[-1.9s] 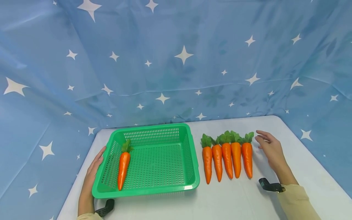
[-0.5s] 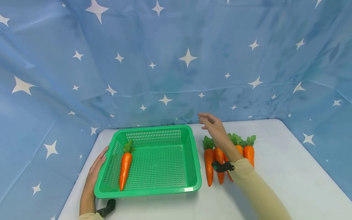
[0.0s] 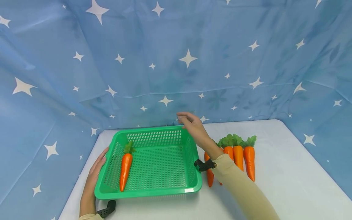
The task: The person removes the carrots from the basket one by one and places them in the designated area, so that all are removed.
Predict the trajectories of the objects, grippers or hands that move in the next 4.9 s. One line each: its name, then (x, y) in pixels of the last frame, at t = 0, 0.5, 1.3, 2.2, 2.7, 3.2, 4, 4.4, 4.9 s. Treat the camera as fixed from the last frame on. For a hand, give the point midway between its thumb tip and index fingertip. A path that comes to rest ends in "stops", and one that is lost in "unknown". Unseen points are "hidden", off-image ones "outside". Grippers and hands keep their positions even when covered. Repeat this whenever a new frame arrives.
orange toy carrot with green leaves: (125, 168) (125, 168) (125, 168) (125, 168) (126, 168) (125, 169) (124, 168) (125, 165) (126, 161)
right hand: (180, 115) (162, 120) (137, 139) (128, 153) (124, 156) (122, 162) (123, 157) (124, 152) (124, 151)

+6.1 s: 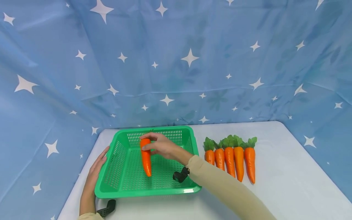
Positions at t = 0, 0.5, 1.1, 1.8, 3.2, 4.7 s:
orange toy carrot with green leaves: (146, 154) (159, 150) (168, 147) (187, 147) (247, 156) (260, 160)
right hand: (142, 145) (155, 140) (165, 136) (184, 134) (246, 140) (262, 149)

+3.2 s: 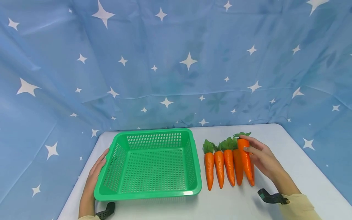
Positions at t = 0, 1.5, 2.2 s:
orange toy carrot with green leaves: (246, 158) (259, 163) (259, 163)
right hand: (244, 142) (261, 151) (265, 149)

